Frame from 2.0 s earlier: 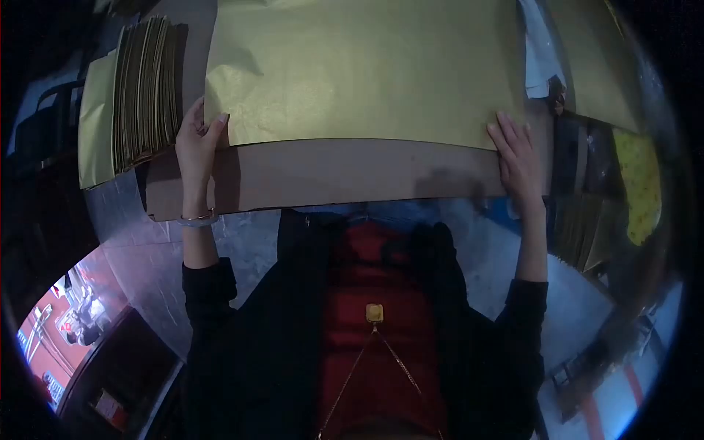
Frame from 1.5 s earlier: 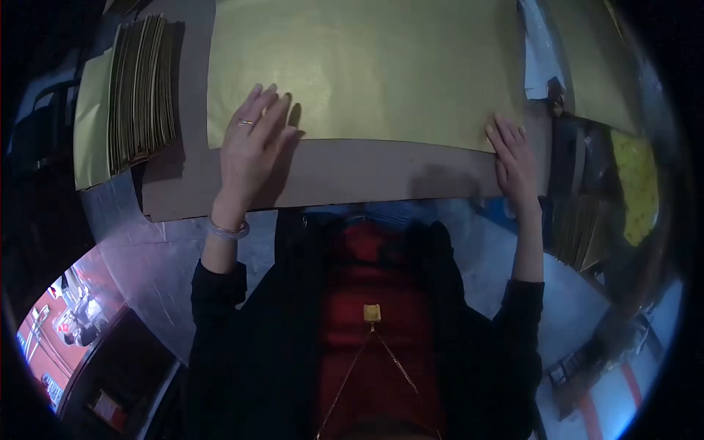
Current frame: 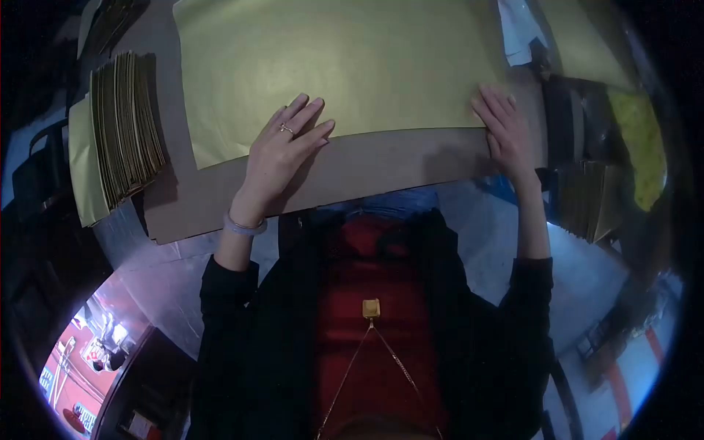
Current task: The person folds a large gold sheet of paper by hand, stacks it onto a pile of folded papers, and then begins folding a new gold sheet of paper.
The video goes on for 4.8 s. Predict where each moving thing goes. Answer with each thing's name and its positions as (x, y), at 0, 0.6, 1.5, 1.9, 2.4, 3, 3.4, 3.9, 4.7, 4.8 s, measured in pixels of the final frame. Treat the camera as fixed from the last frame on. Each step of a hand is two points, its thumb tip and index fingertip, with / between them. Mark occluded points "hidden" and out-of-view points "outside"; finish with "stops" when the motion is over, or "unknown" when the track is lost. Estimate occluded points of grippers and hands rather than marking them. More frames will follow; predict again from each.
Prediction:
large gold paper sheet: (343, 60) (343, 60) (343, 60) (343, 60) (330, 36) (339, 40) (340, 41) (341, 44) (346, 44) (349, 44)
left hand: (318, 142)/(331, 124) (320, 142)/(329, 125) (318, 141)/(326, 126) (332, 140)/(337, 119) (336, 151)/(342, 128) (338, 144)/(341, 131) outside outside outside/(185, 0) unknown

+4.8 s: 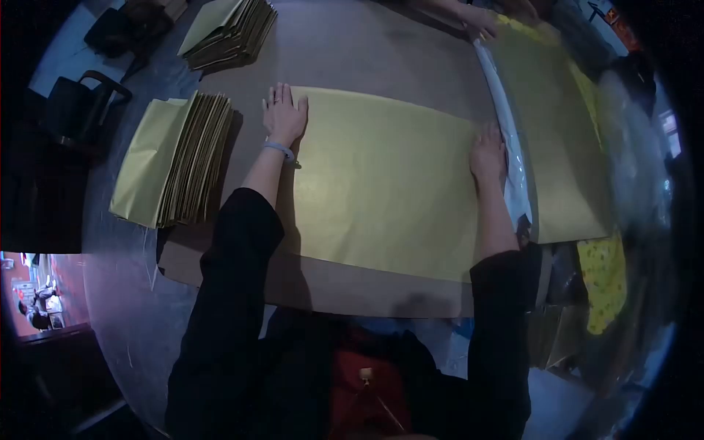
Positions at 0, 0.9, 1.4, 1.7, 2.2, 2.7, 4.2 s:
large gold paper sheet: (380, 181) (380, 181) (374, 169) (383, 163) (449, 148) (468, 149) (357, 200)
right hand: (477, 135)/(485, 123) (475, 124)/(482, 113) (473, 117)/(479, 115) (486, 100)/(490, 101) (562, 119)/(557, 123) (587, 131)/(574, 119) (472, 249)/(453, 241)

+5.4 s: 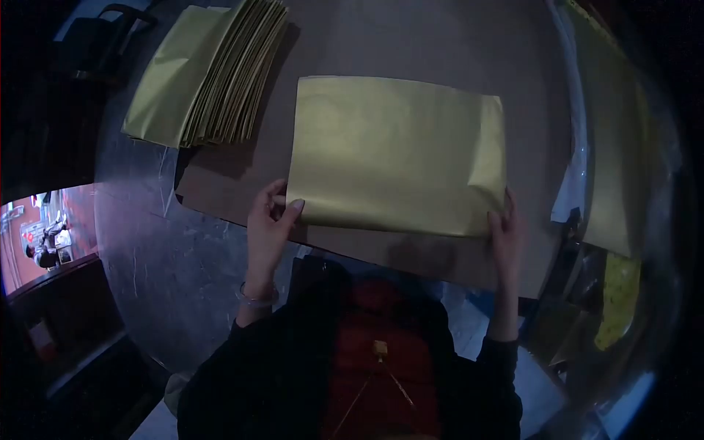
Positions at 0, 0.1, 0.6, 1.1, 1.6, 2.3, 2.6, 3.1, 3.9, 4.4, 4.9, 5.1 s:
left hand: (298, 201)/(286, 184) (297, 203)/(286, 188) (303, 208)/(288, 201) (300, 206)/(289, 203) (301, 205)/(289, 203) (299, 208)/(288, 205) stops
right hand: (494, 210)/(508, 190) (494, 210)/(510, 187) (491, 213)/(490, 202) (497, 207)/(499, 193) (497, 190)/(500, 156) (480, 155)/(488, 129) (480, 154)/(487, 128) (478, 152)/(492, 127) (482, 162)/(498, 140) (500, 149)/(503, 132) (497, 158)/(503, 132) (498, 157)/(503, 132)

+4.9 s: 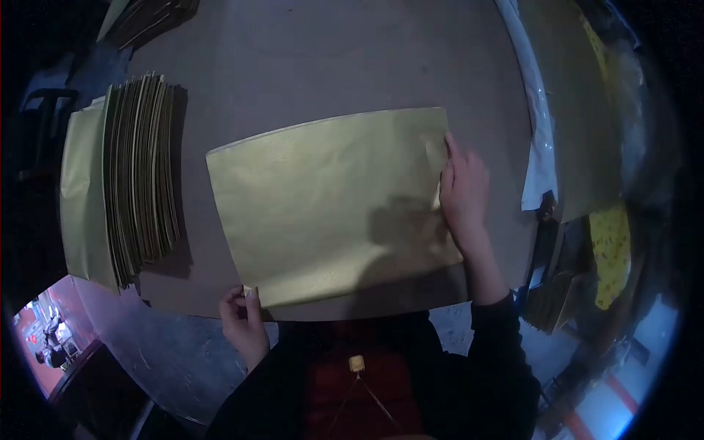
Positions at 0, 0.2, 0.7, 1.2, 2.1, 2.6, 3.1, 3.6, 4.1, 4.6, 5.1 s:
large gold paper sheet: (336, 205) (337, 206) (332, 207) (324, 204) (321, 204) (320, 201) (320, 201) (321, 201) (327, 202) (335, 203) (340, 209)
left hand: (250, 292)/(241, 290) (247, 290)/(240, 290) (249, 292)/(239, 290) (251, 293)/(239, 290) (248, 295)/(242, 292) (248, 291)/(241, 285) (247, 291)/(239, 286) (249, 288)/(239, 278) (275, 284)/(284, 264) (308, 246)/(313, 211) (315, 250)/(319, 207)
right hand: (448, 168)/(448, 136) (448, 168)/(449, 136) (449, 157)/(436, 120) (448, 157)/(435, 118) (451, 157)/(441, 117) (451, 153)/(442, 116) (448, 152)/(443, 116) (444, 150)/(442, 115) (446, 147)/(445, 113) (443, 148)/(445, 115) (335, 190)/(320, 158)

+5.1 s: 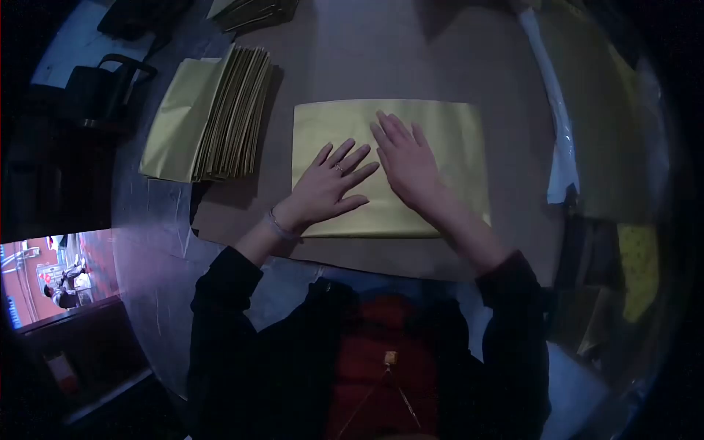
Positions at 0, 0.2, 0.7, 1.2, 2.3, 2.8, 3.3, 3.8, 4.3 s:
large gold paper sheet: (391, 167) (391, 168) (391, 168) (394, 166) (423, 171) (413, 172) (407, 166) (399, 164) (391, 166)
left hand: (365, 199)/(374, 163) (364, 198)/(370, 160) (353, 179)/(354, 144) (372, 160)/(363, 141) (472, 146)/(480, 121) (473, 149)/(480, 123) (475, 147)/(480, 120) (473, 137)/(482, 118) (461, 159)/(466, 135)
right hand: (389, 152)/(380, 125) (379, 147)/(377, 119) (416, 141)/(439, 116) (444, 134)/(469, 120) (498, 228)/(486, 234) (488, 227)/(484, 238) (485, 233)/(495, 240) (466, 161)/(476, 135) (464, 169)/(477, 147)

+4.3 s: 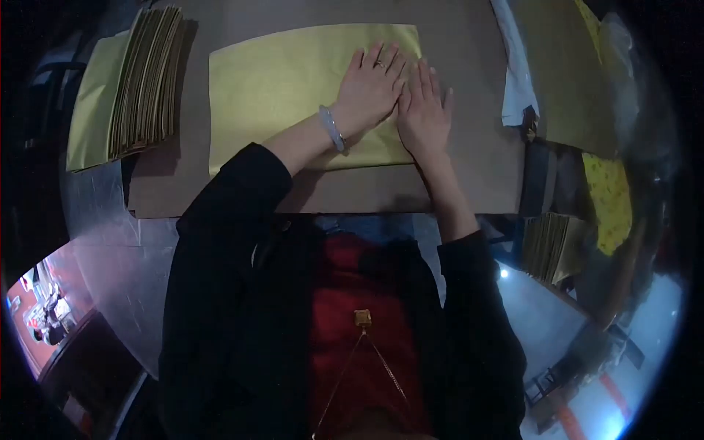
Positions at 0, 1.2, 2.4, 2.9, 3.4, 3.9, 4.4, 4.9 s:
large gold paper sheet: (319, 97) (312, 99) (319, 95) (318, 98) (320, 99) (316, 94) (310, 101) (274, 111)
left hand: (398, 80)/(402, 55) (255, 169)/(234, 141) (251, 169)/(233, 141) (408, 200)/(410, 163) (412, 197)/(418, 160) (422, 203)/(423, 155) (315, 178)/(304, 146) (341, 210)/(335, 165)
right hand: (403, 91)/(415, 67) (410, 89)/(418, 64) (407, 130)/(418, 101) (419, 122)/(420, 90) (412, 36)/(407, 14) (422, 107)/(436, 116) (432, 118)/(436, 109) (286, 82)/(287, 21)

